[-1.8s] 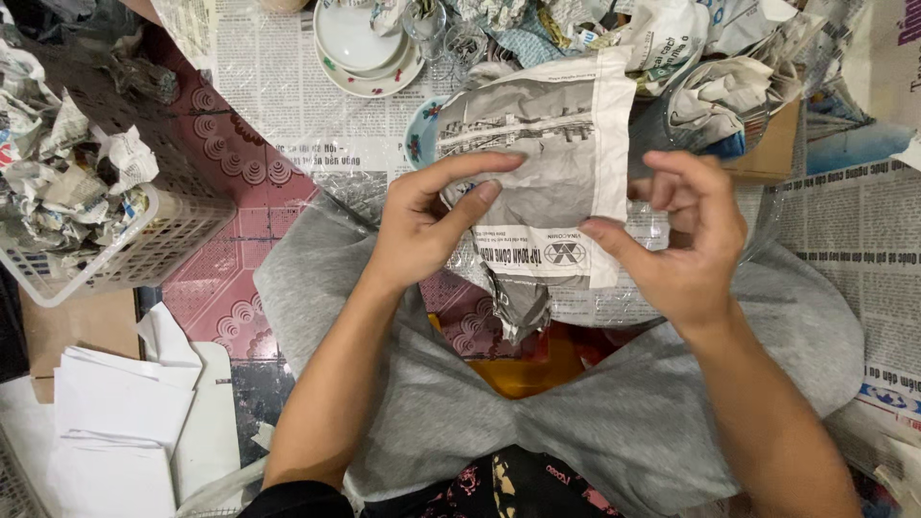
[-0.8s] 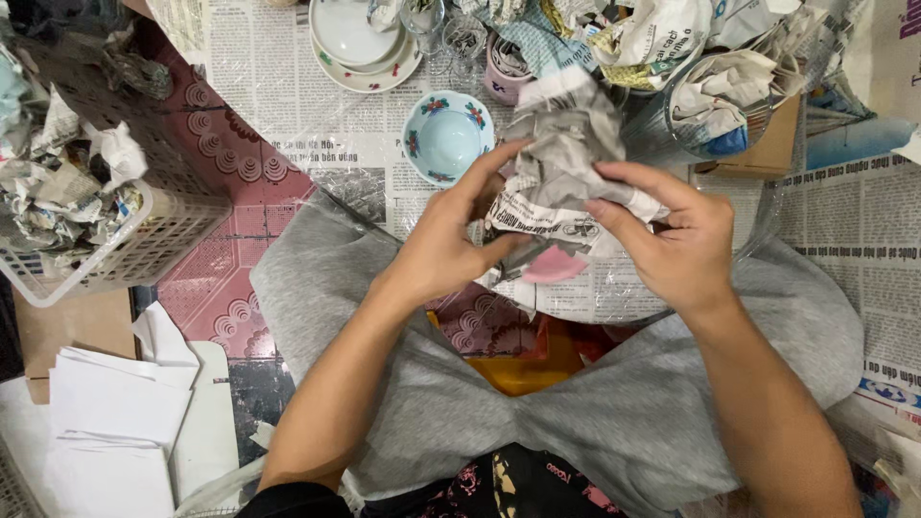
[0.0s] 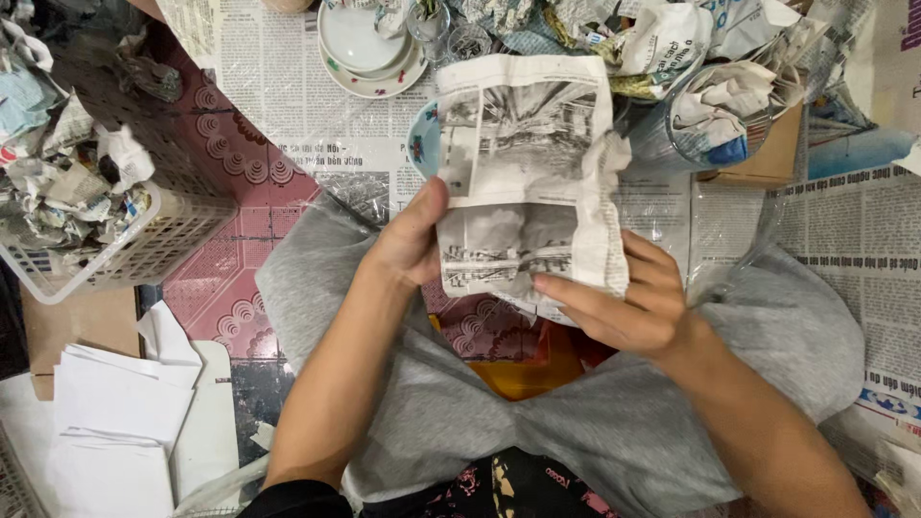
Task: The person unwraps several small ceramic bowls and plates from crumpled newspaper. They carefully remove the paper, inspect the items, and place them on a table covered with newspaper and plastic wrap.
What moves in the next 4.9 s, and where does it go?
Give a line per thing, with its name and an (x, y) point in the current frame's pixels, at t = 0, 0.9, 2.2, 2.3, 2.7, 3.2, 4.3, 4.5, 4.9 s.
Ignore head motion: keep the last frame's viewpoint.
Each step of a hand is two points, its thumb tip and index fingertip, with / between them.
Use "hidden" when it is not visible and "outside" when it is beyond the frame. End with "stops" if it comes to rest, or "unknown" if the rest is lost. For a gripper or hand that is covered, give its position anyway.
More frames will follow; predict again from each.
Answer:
black-and-white newspaper sheet: (530, 180) (536, 213) (557, 180) (558, 178) (552, 196) (548, 228) (535, 259) (530, 208) (529, 221)
left hand: (440, 184)/(503, 159) (508, 236)/(515, 197) (526, 264)/(488, 126) (522, 264)/(516, 144) (492, 235)/(507, 194) (518, 249)/(517, 183) (519, 265)/(533, 236) (508, 219)/(519, 177) (522, 228)/(533, 190)
right hand: (553, 283)/(544, 285) (554, 252)/(560, 195) (579, 234)/(595, 172) (578, 234)/(595, 169) (558, 244)/(572, 186) (564, 241)/(573, 205) (559, 256)/(555, 221) (588, 220)/(587, 162) (591, 218)/(592, 208)

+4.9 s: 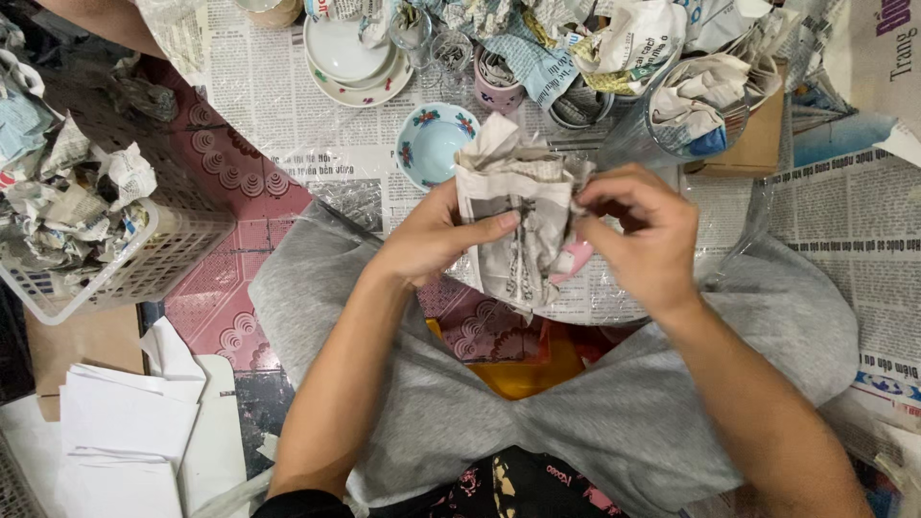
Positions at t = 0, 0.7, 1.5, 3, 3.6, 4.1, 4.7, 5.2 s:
black-and-white newspaper sheet: (518, 216) (515, 225) (517, 226) (544, 244) (526, 241) (530, 220) (533, 235) (535, 227)
left hand: (512, 223)/(521, 186) (528, 235)/(536, 196) (533, 216)/(540, 195) (523, 260)/(536, 249) (508, 241)/(525, 191) (517, 226)/(521, 217) (502, 245)/(528, 216) (517, 233)/(528, 215)
right hand: (579, 210)/(579, 200) (572, 216)/(574, 178) (545, 230)/(542, 187) (564, 235)/(550, 188) (539, 268)/(535, 230) (548, 233)/(543, 193) (573, 235)/(557, 215) (569, 240)/(549, 215)

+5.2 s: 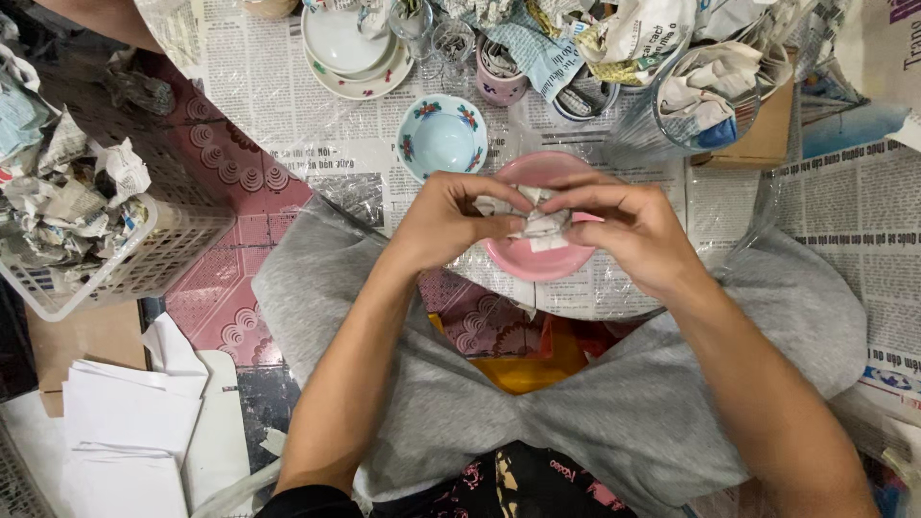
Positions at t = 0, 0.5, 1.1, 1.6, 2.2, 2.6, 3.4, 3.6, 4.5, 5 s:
black-and-white newspaper sheet: (535, 222) (598, 209) (742, 128) (712, 110) (738, 100) (697, 119) (687, 120) (680, 116) stops
shallow pink bowl: (543, 216) (543, 216) (543, 216) (543, 216) (543, 216) (543, 216) (551, 218) (547, 246) outside outside
left hand: (518, 228)/(529, 209) (549, 239)/(563, 224) (585, 238)/(610, 205) (545, 210)/(553, 187) (537, 215)/(539, 193) (523, 216)/(509, 214) (509, 221)/(488, 220) (500, 232)/(488, 221) outside (146, 45)/(158, 67)
right hand: (570, 234)/(550, 208) (621, 215)/(642, 171) (787, 136)/(813, 95) (763, 118)/(774, 83) (780, 103)/(814, 64) (726, 139)/(725, 99) (680, 156)/(697, 123) (632, 214)/(652, 172) outside (444, 184)/(444, 137)

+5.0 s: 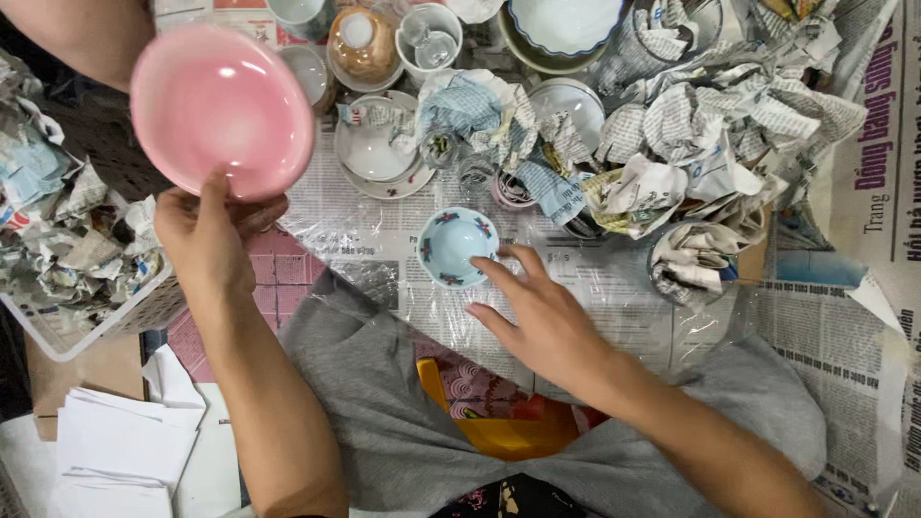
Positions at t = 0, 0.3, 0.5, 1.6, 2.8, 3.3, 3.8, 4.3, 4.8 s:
shallow pink bowl: (223, 112) (254, 172) (281, 176) (293, 163) stops
light blue floral bowl: (458, 248) (459, 244) (457, 229) (453, 221) stops
newspaper sheet with colorful print: hidden hidden hidden hidden outside outside outside (545, 304) (542, 328)
left hand: (217, 168)/(221, 179) (237, 205)/(250, 214) (255, 205)/(266, 215) (274, 191)/(275, 201) outside outside outside (540, 286)/(557, 250) (546, 302)/(561, 283)
right hand: (476, 314)/(477, 265) (455, 293)/(458, 270) (458, 281)/(459, 260) (454, 279)/(463, 243) outside outside outside (560, 349)/(578, 310) (551, 348)/(556, 324)

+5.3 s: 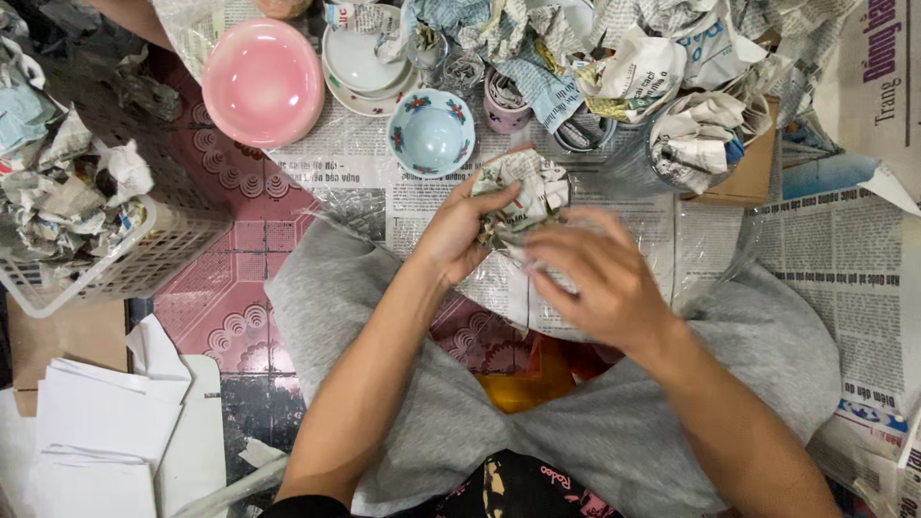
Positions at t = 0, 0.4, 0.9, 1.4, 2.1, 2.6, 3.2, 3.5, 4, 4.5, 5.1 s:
newspaper sheet with colorful print: (521, 199) (514, 208) (510, 244) (534, 263) (511, 231) (505, 228) (502, 225) (491, 226) (501, 201) (493, 195) (443, 227)
small white ceramic dish: hidden hidden hidden hidden hidden hidden (502, 221) (502, 221) (501, 222) (491, 211) (525, 238)
left hand: (512, 183)/(522, 156) (509, 176)/(517, 163) (496, 160)/(542, 185) (503, 185)/(547, 215) (506, 208)/(509, 206) (504, 247)/(511, 206) (487, 222)/(486, 199) (482, 217)/(483, 195) (460, 178)/(497, 187) (450, 172)/(484, 177) (401, 220)/(406, 182)
right hand: (523, 269)/(527, 252) (493, 334)/(468, 316) (548, 257)/(542, 227) (588, 188)/(596, 177) (531, 253)/(576, 197) (579, 202)/(581, 199) (570, 217)/(558, 199) (550, 252)/(566, 245) (544, 219)/(553, 197) (564, 245)/(549, 236) (557, 227)/(561, 229)

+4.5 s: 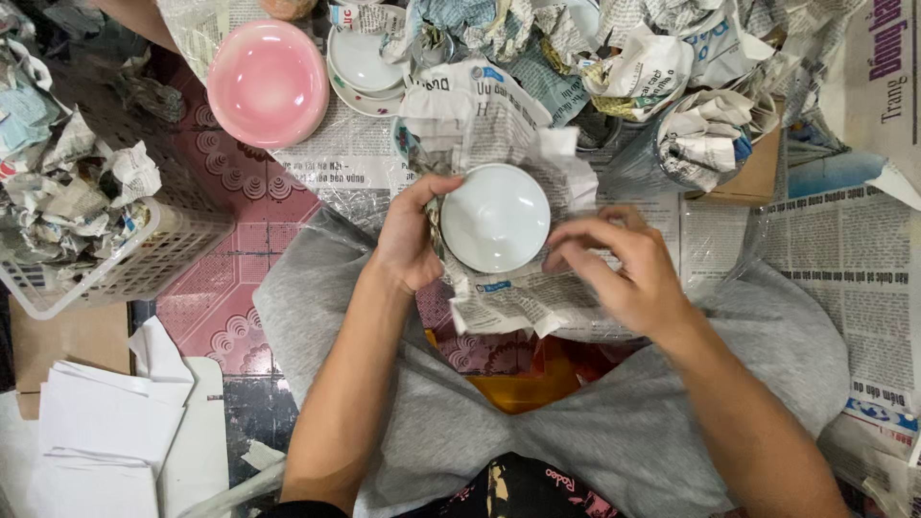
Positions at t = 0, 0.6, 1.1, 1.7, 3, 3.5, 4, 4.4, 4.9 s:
newspaper sheet with colorful print: (497, 201) (446, 233) (451, 210) (518, 291) (523, 254) (527, 257) (521, 283) (521, 289) (535, 270)
small white ceramic dish: (494, 217) (528, 244) (540, 212) (533, 208) stops
left hand: (453, 178)/(487, 182) (404, 226)/(409, 187) (413, 215)/(418, 187) (435, 253)/(460, 220) (487, 192)/(485, 244) (497, 251)/(521, 232) (506, 229)/(504, 231) (514, 246)/(518, 233) (483, 251)/(489, 232)
right hand: (567, 252)/(552, 243) (561, 233)/(564, 234) (572, 221)/(579, 231) (569, 252)/(570, 220) (542, 264)/(536, 253) (532, 256)/(533, 231) (544, 249)/(542, 238) (537, 256)/(535, 247) (569, 237)/(561, 226)

